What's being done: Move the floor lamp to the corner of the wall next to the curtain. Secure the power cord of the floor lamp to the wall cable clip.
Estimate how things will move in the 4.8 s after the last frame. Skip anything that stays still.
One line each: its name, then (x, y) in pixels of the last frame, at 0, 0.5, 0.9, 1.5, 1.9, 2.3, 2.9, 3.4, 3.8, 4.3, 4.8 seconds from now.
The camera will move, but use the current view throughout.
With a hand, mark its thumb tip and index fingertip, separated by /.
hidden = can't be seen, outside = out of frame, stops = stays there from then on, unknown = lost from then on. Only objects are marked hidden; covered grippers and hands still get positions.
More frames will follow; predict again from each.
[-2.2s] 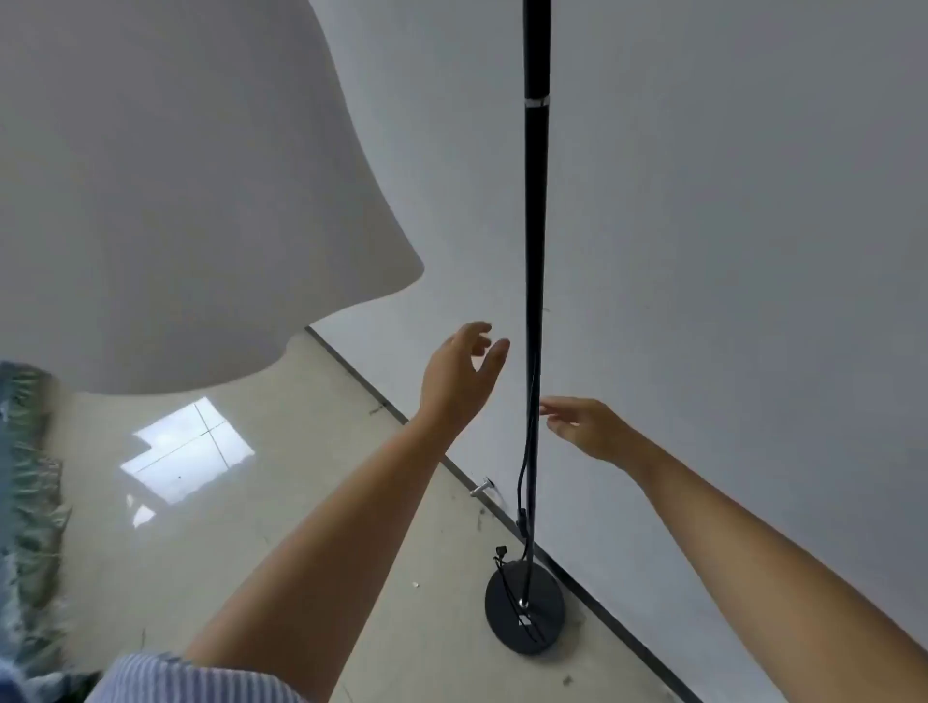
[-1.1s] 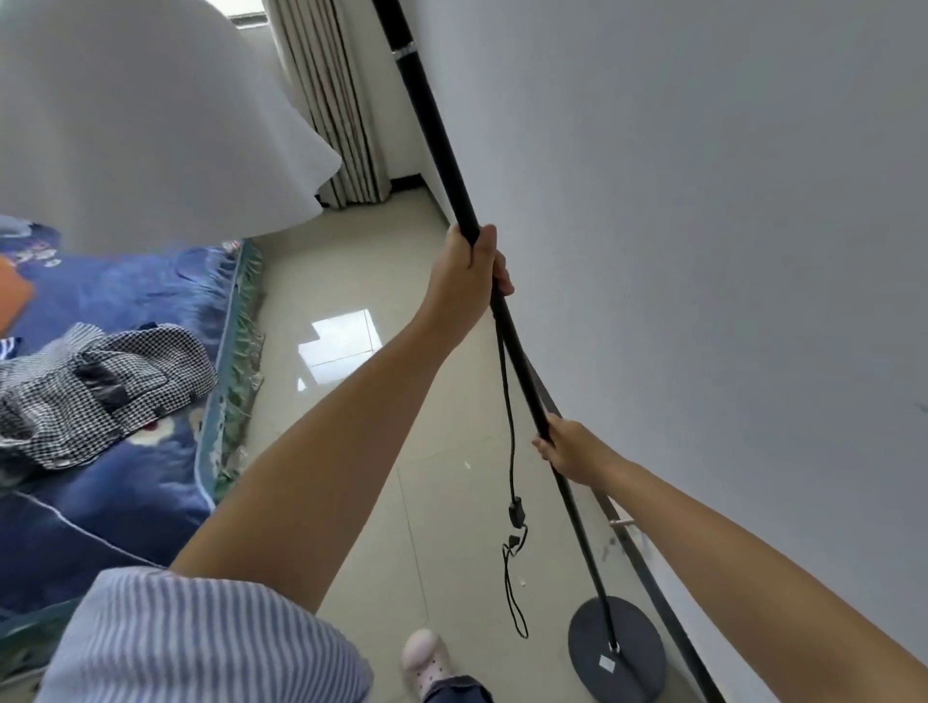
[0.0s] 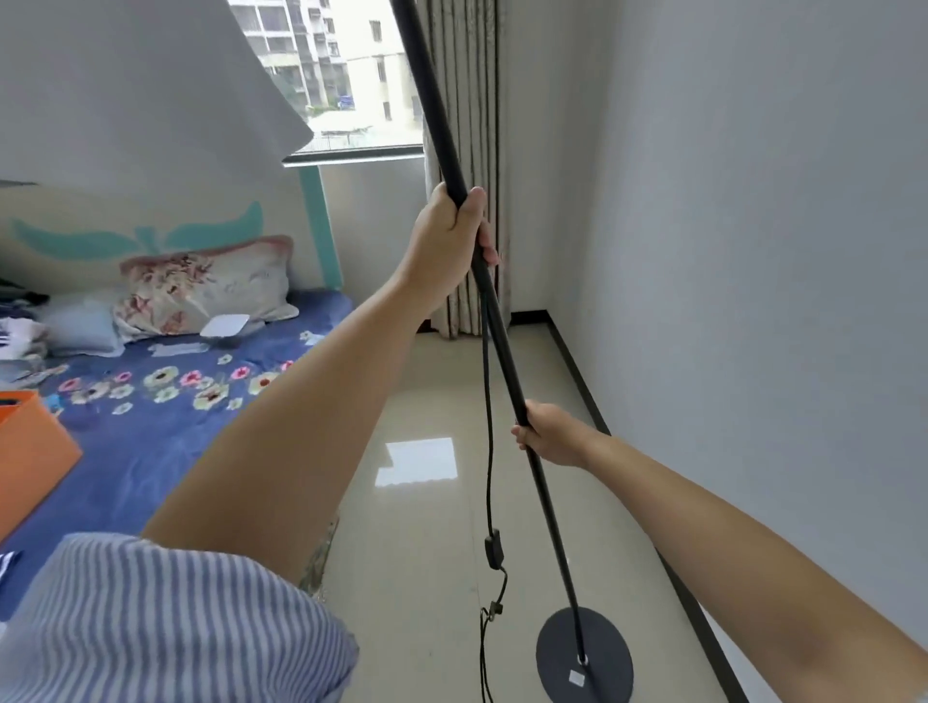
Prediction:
black floor lamp with white shade: (483, 283) (469, 190) (481, 173) (494, 160) (508, 160) (512, 160) (515, 158) (526, 156) stops
black power cord with switch and plug: (493, 549) (471, 335) (481, 282) (494, 243) (504, 231) (508, 232) (516, 232) (523, 227) stops
left hand: (472, 190)/(476, 203) (463, 142)/(464, 147) (478, 139)/(478, 142) (491, 132)/(493, 133) (505, 132)/(506, 135) (510, 131)/(511, 135) (515, 133)/(516, 135) (522, 146)/(521, 144) (495, 175)/(497, 176) (453, 196)/(458, 198) (452, 184)/(457, 187)
right hand: (514, 428)/(515, 432) (487, 283)/(490, 283) (493, 244)/(495, 243) (500, 211)/(502, 216) (511, 198)/(511, 201) (513, 195)/(515, 199) (521, 191)/(520, 194) (545, 183)/(541, 186) (531, 189)/(530, 192) (496, 202)/(496, 205) (495, 193)/(496, 198)

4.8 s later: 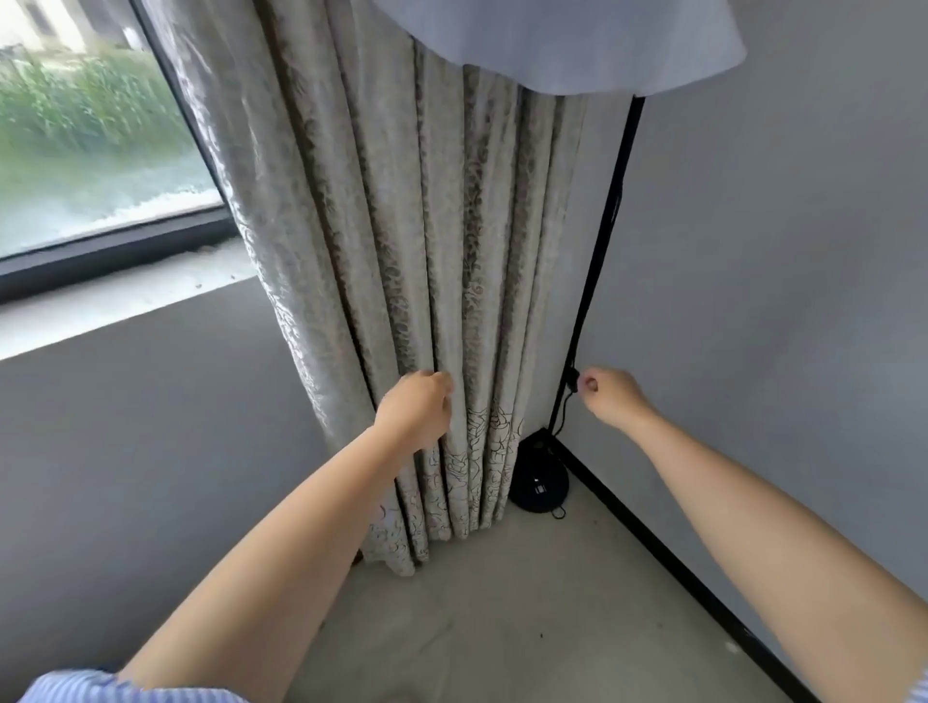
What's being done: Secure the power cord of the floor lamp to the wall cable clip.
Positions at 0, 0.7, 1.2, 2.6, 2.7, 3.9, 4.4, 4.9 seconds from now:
black floor lamp with white shade: (612, 203) (612, 203) (612, 203) (443, 303) (436, 319) (533, 208) (547, 247) (557, 278)
black power cord with switch and plug: (571, 378) (571, 378) (609, 464) (698, 422) (683, 411) (725, 330) (736, 301) (710, 331)
left hand: (437, 390)/(445, 382) (445, 308)/(464, 289) (457, 344)/(472, 330) (542, 231)/(551, 256) (544, 243)/(553, 265) (613, 186)/(607, 203) unknown
right hand: (588, 381)/(583, 387) (578, 257)/(618, 251) (605, 422)/(594, 422) (740, 376)/(727, 368) (722, 370)/(718, 361) (769, 271)/(765, 274) (780, 231)/(782, 231) (748, 259)/(743, 261)

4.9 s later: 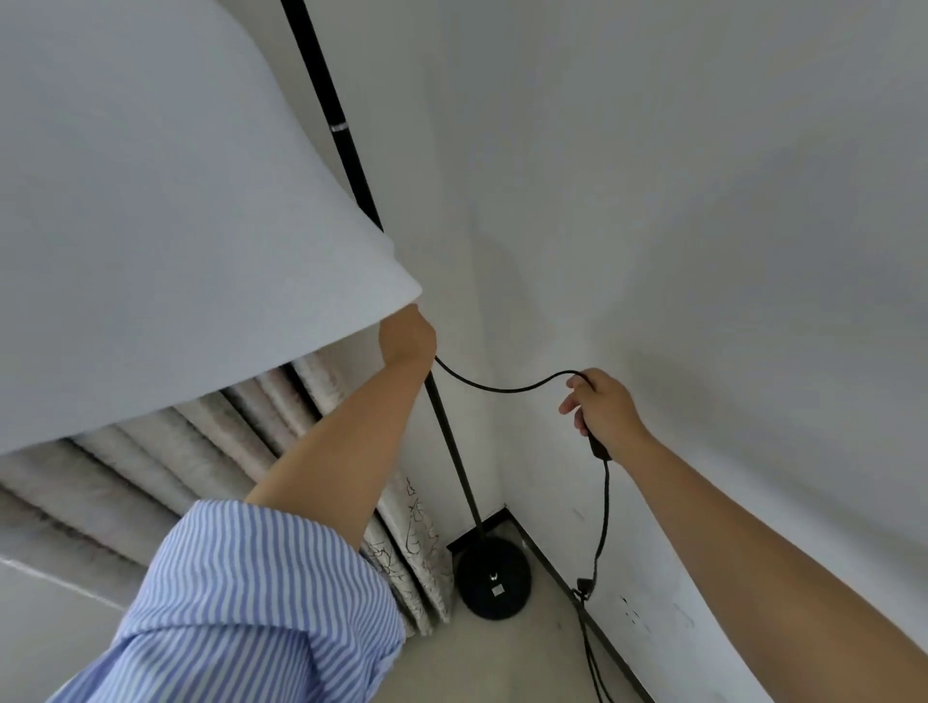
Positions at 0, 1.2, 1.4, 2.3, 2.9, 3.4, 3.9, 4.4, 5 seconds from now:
black floor lamp with white shade: (429, 380) (439, 307) (445, 316) (488, 442) stops
black power cord with switch and plug: (599, 444) (615, 487) (637, 527) outside (615, 615) (571, 552) (568, 533) (588, 522) (582, 524)
left hand: (409, 313)/(395, 306) (445, 347)/(441, 342) (452, 376)/(434, 364) (543, 609)/(545, 590) (568, 585)/(599, 577) (546, 532)/(539, 513) (547, 516)/(541, 504) (566, 506)/(568, 501) (561, 517)/(558, 510)
right hand: (578, 384)/(566, 390) (594, 429)/(581, 434) (609, 462)/(595, 466) (612, 685)/outside (629, 660)/(616, 672) (609, 589)/(594, 600) (610, 576)/(596, 569) (611, 539)/(611, 531) (616, 547)/(613, 546)

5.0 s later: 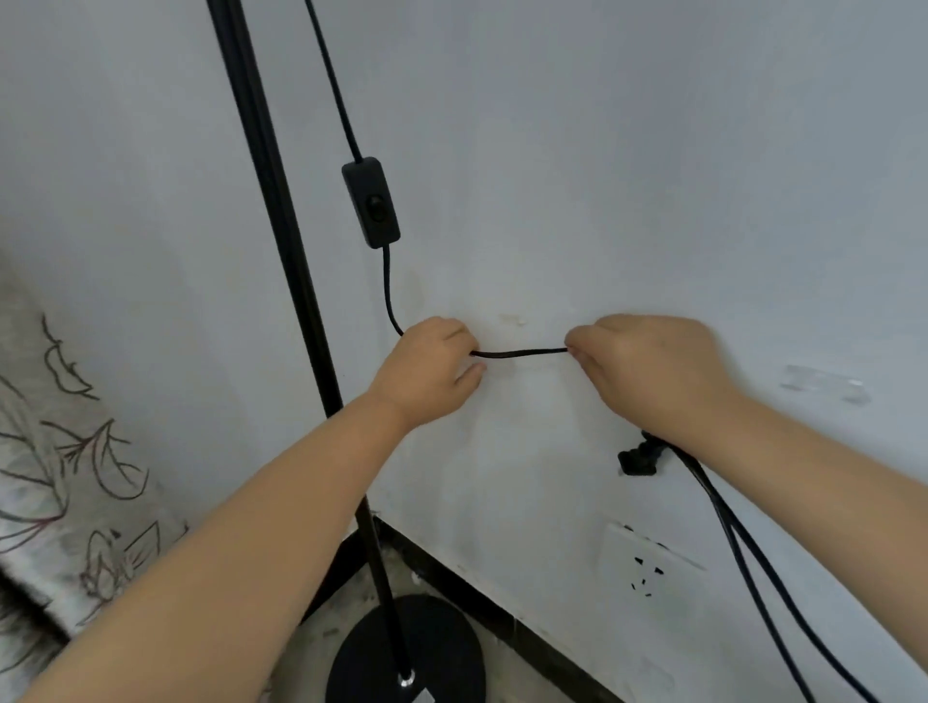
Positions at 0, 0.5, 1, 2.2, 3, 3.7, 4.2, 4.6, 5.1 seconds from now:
black power cord with switch and plug: (515, 352) (508, 365) (498, 373) (519, 367) (577, 434) (564, 432) (557, 437) (588, 473) (780, 421)
left hand: (469, 367)/(461, 359) (452, 344)/(469, 342) (453, 346)/(465, 350) (450, 362)/(465, 363) (592, 509)/(587, 490) (507, 611)/(542, 638) (394, 607)/(410, 626) (505, 556)/(500, 487) (719, 410)/(719, 408)
right hand: (597, 355)/(591, 358) (567, 375)/(564, 391) (545, 349)/(559, 372) (603, 388)/(592, 396) (644, 550)/(632, 546) (610, 473)/(590, 473) (557, 518)/(559, 488) (674, 612)/(657, 660) (911, 444)/(879, 467)

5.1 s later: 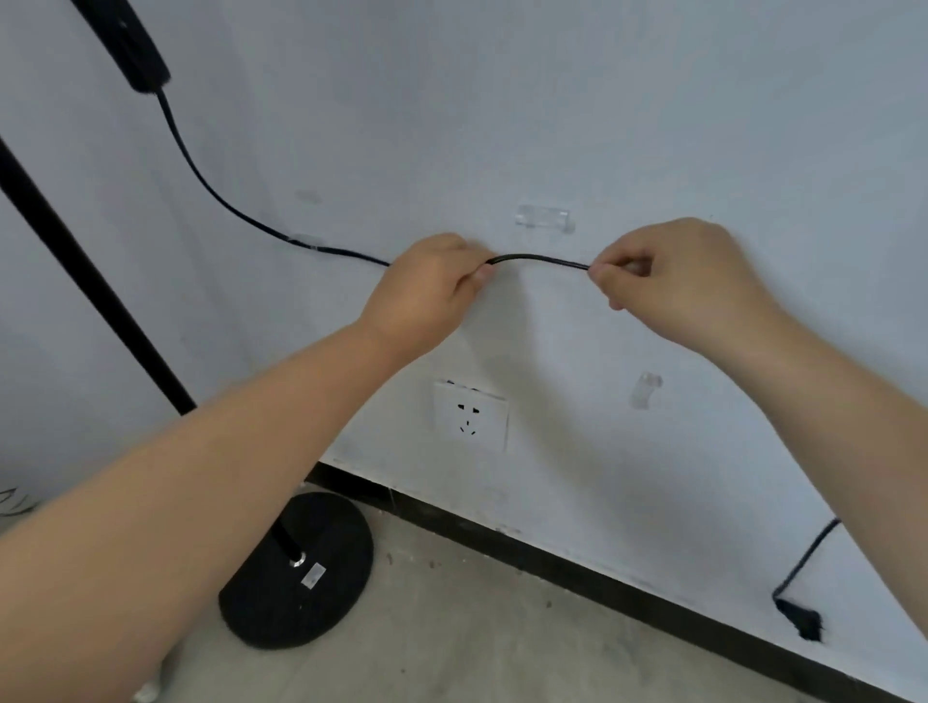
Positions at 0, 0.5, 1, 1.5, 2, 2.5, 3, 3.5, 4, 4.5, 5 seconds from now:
black power cord with switch and plug: (522, 257) (521, 223) (521, 216) (550, 221) (523, 215) (522, 216) (531, 216) (570, 230) (592, 257) (577, 257) (588, 277)
left hand: (481, 256)/(489, 258) (480, 231)/(478, 239) (480, 216)/(478, 219) (501, 219)/(527, 197) (339, 213)/(324, 173) (332, 258)/(295, 190) (398, 256)/(383, 182) (510, 269)/(536, 226) (536, 355)/(592, 319) (595, 352)/(594, 349) (620, 357)/(631, 353)
right hand: (595, 256)/(581, 280) (584, 168)/(570, 182) (574, 174)/(572, 184) (603, 215)/(620, 237) (601, 239)/(609, 253) (588, 245)/(596, 258) (581, 257)/(583, 262) (635, 323)/(620, 338) (691, 438)/(670, 471) (670, 436)/(697, 497) (683, 434)/(685, 486)

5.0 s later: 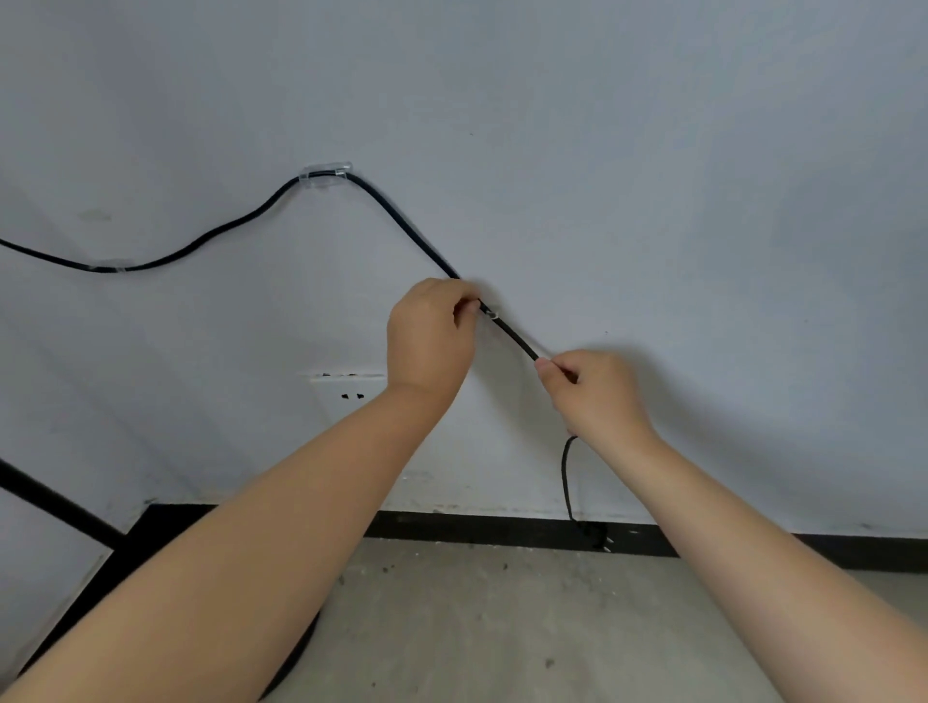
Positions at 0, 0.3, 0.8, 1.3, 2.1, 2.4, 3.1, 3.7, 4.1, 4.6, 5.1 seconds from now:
black power cord with switch and plug: (406, 228) (419, 238) (432, 250) (504, 320) (505, 377) (509, 371) (511, 405) (503, 404) (508, 384) (525, 394) (522, 388)
left hand: (459, 296)/(471, 292) (464, 299)/(476, 284) (432, 306)/(464, 302) (365, 494)/(380, 480) (431, 541)/(434, 572) (408, 542)/(412, 565) (407, 485)/(409, 490) (393, 492)/(399, 504) (384, 468)/(386, 478) (342, 486)/(360, 474) (334, 438)/(321, 389)
right hand: (539, 354)/(553, 402) (558, 363)/(552, 372) (506, 402)/(493, 387) (527, 412)/(522, 401) (499, 434)/(487, 444) (474, 495)/(461, 493) (443, 465)/(448, 485) (439, 460)/(449, 488) (460, 488)/(459, 506) (464, 493)/(468, 502) (478, 493)/(466, 498)

